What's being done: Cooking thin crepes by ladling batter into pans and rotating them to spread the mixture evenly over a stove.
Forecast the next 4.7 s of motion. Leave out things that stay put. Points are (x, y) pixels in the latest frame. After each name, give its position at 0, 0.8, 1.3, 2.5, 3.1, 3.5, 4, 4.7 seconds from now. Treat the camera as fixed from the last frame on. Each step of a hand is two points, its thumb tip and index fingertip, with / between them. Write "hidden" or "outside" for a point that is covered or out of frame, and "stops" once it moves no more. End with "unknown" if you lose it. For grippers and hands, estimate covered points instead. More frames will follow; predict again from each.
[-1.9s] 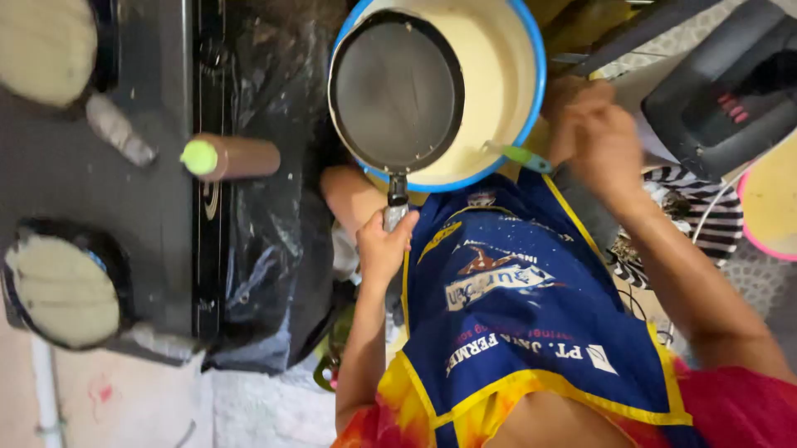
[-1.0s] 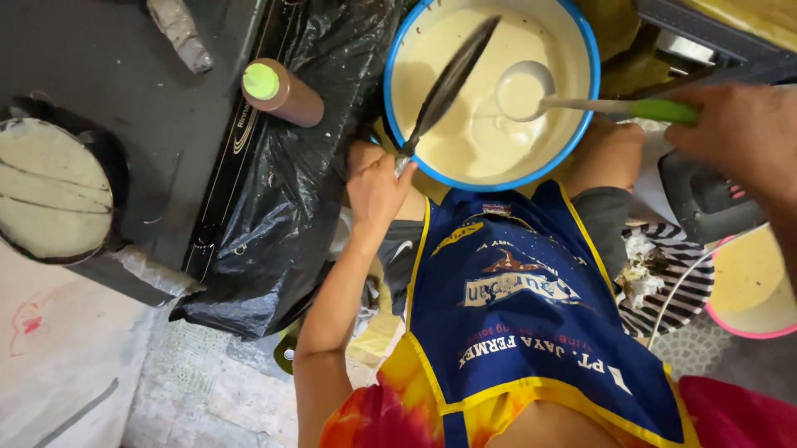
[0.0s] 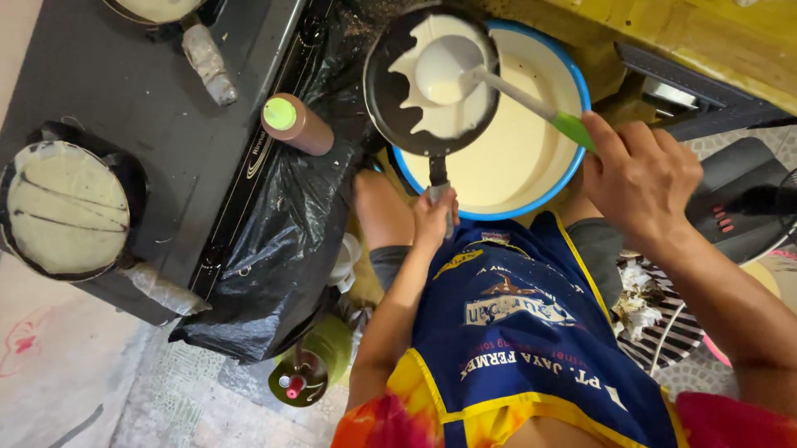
black crepe pan with foil-wrapped handle: (431, 82) (528, 113) (544, 96) (504, 132) (482, 118) (446, 114) outside outside
black crepe pan with foil-wrapped handle: (157, 10) (157, 10) (157, 10) (157, 10) (157, 10) (157, 10) outside outside
ladle with green handle: (504, 88) (551, 100) (540, 110) (544, 174) (530, 194) (549, 198) stops
left hand: (452, 189)/(452, 199) (474, 201)/(461, 209) (487, 208)/(476, 214) (408, 202)/(409, 187) (422, 204)/(418, 203) (443, 197)/(432, 195) (382, 147)/(395, 158) (218, 42)/(229, 47)
right hand: (612, 141)/(585, 114) (609, 163)/(617, 135) (614, 165)/(618, 137) (574, 202)/(573, 190) (542, 216)/(537, 197) (312, 82)/(326, 85) outside (567, 27)/(534, 18)

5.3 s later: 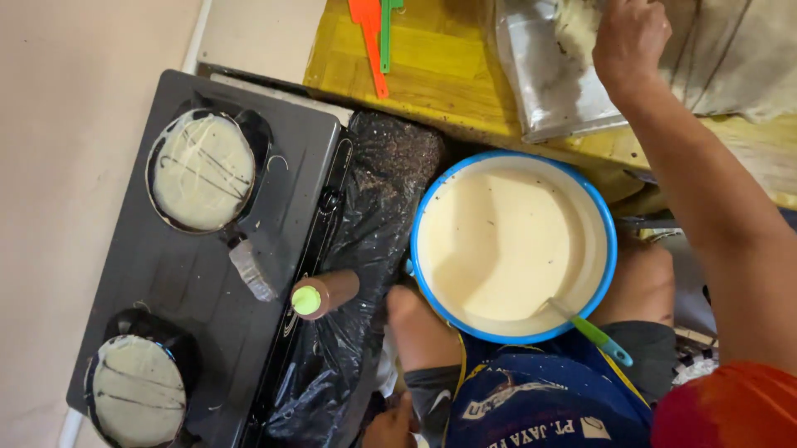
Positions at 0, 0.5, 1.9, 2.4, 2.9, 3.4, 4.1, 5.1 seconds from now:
black crepe pan with foil-wrapped handle: hidden hidden (512, 293) (505, 287) (219, 390) (440, 293) (467, 275) (443, 264)
ladle with green handle: (578, 322) (578, 322) (578, 322) (578, 322) (572, 321) (567, 320) (603, 321) (491, 317)
brown squeeze bottle with green cap: (325, 294) (325, 294) (552, 283) (587, 322) (329, 287) (320, 300) stops
left hand: (406, 416)/(408, 394) (447, 339)/(444, 334) (495, 381)/(479, 390) (492, 381)/(479, 392) outside (450, 409)/(441, 420) (437, 343)/(412, 350) (445, 354)/(455, 354)

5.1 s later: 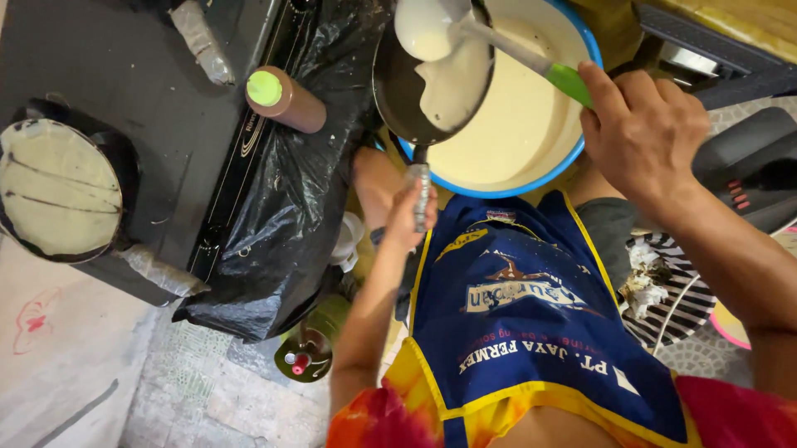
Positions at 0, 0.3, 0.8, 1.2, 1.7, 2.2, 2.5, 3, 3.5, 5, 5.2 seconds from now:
black crepe pan with foil-wrapped handle: (432, 68) (440, 50) (499, 100) (509, 80) (522, 78) (528, 74) (511, 77) (480, 85) (485, 101) (66, 184) (75, 180)
black crepe pan with foil-wrapped handle: (60, 190) (60, 190) (60, 190) (60, 190) (60, 190) (60, 190) (60, 190) (60, 190) (60, 190) (55, 104) outside
ladle with green handle: (498, 44) (508, 85) (531, 84) (585, 71) (574, 45) (556, 41) (561, 65) (586, 119) (549, 173) (565, 173) (565, 173)
left hand: (420, 181)/(430, 185) (447, 161)/(453, 176) (458, 162)/(447, 180) (458, 184)/(444, 195) (469, 193)/(471, 203) (478, 195)/(477, 205) (463, 193)/(456, 203) (423, 193)/(403, 197) (412, 186)/(413, 187) (163, 238)/(185, 235) (162, 249)/(172, 246)
right hand: (606, 98)/(584, 66) (614, 133)/(595, 111) (600, 137)/(607, 106) (644, 140)/(655, 109) (644, 125)/(654, 86) (629, 112)/(635, 77) (632, 127)/(645, 95) (625, 152)/(643, 144) (550, 181)/(572, 188) (183, 138)/(164, 155) (460, 39)/(409, 38)

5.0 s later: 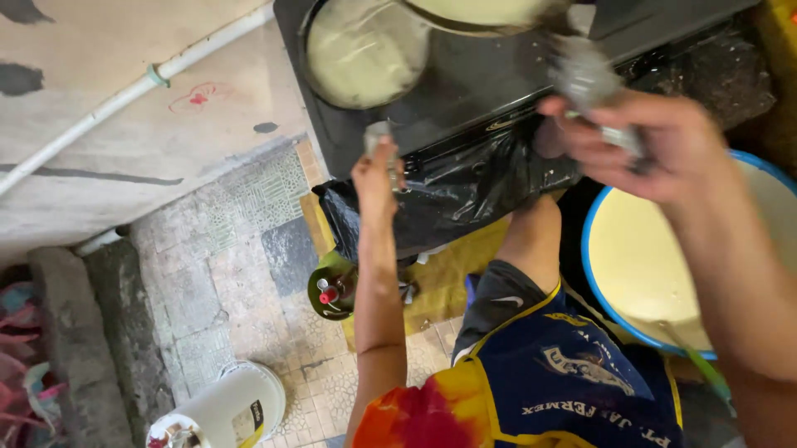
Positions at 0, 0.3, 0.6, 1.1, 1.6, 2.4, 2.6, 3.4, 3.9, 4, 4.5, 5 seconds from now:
black crepe pan with foil-wrapped handle: (479, 10) (758, 51) outside hidden hidden (461, 139) (587, 194) (709, 252) (480, 114) (491, 120) (666, 222) (677, 223)
ladle with green handle: (695, 358) (695, 358) (695, 358) (695, 358) (695, 358) (695, 358) (695, 358) (695, 358) (700, 354) (701, 354) (706, 350) outside
brown squeeze bottle with green cap: (552, 134) (552, 134) (552, 134) (552, 134) (552, 134) (598, 115) (740, 238) (789, 366) (617, 123) (619, 127) (600, 126) (600, 126)
left hand: (386, 139)/(395, 149) (364, 141)/(370, 145) (353, 216)/(377, 219) (397, 221)/(419, 242) (622, 258)/(613, 236) (470, 270)/(457, 283) (536, 295)/(522, 301) (611, 316)/(589, 322) (496, 267)/(481, 283) (497, 275)/(485, 290) (579, 293)/(560, 300) (589, 258)/(558, 247)
right hand: (602, 124)/(552, 117) outside/(766, 182) outside outside outside (585, 115)/(623, 99) (707, 213)/(749, 198) (735, 358)/(787, 349) (583, 140)/(650, 104) (586, 141)/(646, 106) (726, 382)/(713, 393) outside

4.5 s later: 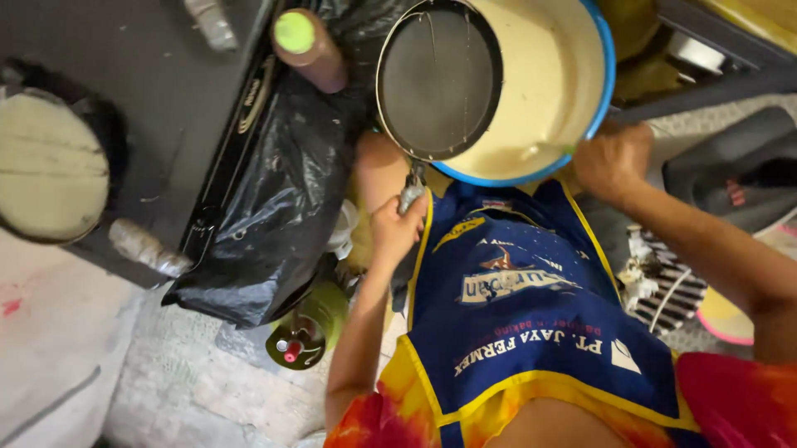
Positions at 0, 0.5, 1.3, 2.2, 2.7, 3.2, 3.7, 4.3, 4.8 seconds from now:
black crepe pan with foil-wrapped handle: (212, 22) (212, 22) (212, 22) (212, 22) (212, 22) (212, 22) (212, 22) (212, 22) outside
black crepe pan with foil-wrapped handle: (440, 81) (459, 71) (444, 47) (527, 88) (556, 61) (511, 62) (523, 84) (487, 53) (455, 51)
ladle with green handle: (558, 149) (606, 95) (538, 18) (559, 61) (581, 65) (588, 107) (564, 156) (577, 163) (577, 163)
left hand: (425, 197)/(418, 213) (411, 162)/(387, 171) (411, 140)/(417, 162) (481, 158)/(467, 173) (490, 176)/(478, 186) (426, 164)/(412, 170) (438, 173)/(427, 168) (437, 160)/(427, 167) (437, 167)/(422, 180)
right hand: (589, 160)/(589, 176) (698, 122)/(688, 80) (636, 84)/(626, 42) (629, 123)/(633, 86) (656, 136)/(658, 94) (641, 154)/(640, 129) (565, 170)/(570, 156) (388, 168)/(379, 154) outside/(185, 2)

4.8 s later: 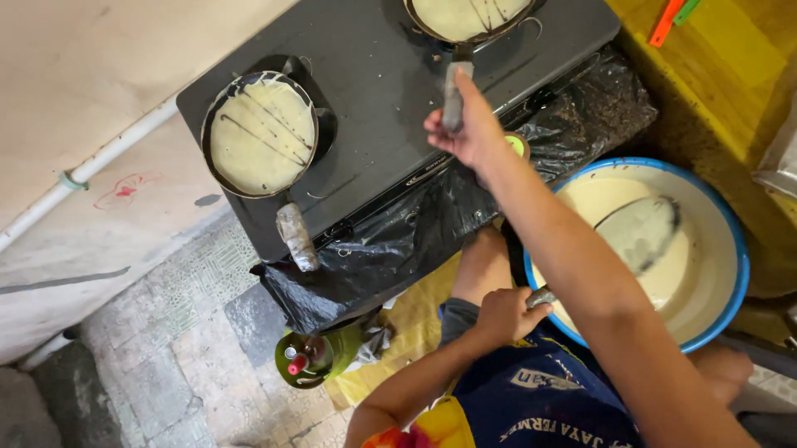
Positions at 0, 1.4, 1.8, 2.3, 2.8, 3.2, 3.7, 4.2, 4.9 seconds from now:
black crepe pan with foil-wrapped handle: (471, 12) hidden hidden (736, 138) (442, 228) (648, 296) (674, 300) (446, 217) (657, 304)
black crepe pan with foil-wrapped handle: (633, 239) outside stops
ladle with green handle: (671, 374) (671, 374) (671, 374) (671, 374) (671, 374) (671, 374) (671, 374) (664, 361) (656, 344)
brown squeeze bottle with green cap: (514, 149) (514, 149) (514, 149) (526, 153) (538, 156) (687, 337) (730, 360) (530, 181) (490, 165)
left hand: (551, 309)/(526, 307) (480, 296)/(473, 327) (519, 285)/(505, 306) (549, 294)/(534, 263) (427, 319)/(418, 331) (553, 350)/(534, 351) (576, 358)/(557, 359) (433, 316)/(432, 320) (529, 325)/(505, 330)
right hand: (464, 75)/(443, 93) outside outside (560, 248)/(518, 263) (514, 164)/(538, 157) (648, 351)/(682, 307) (694, 367)/(738, 346) (509, 210)/(552, 161) (683, 362)/(691, 355)

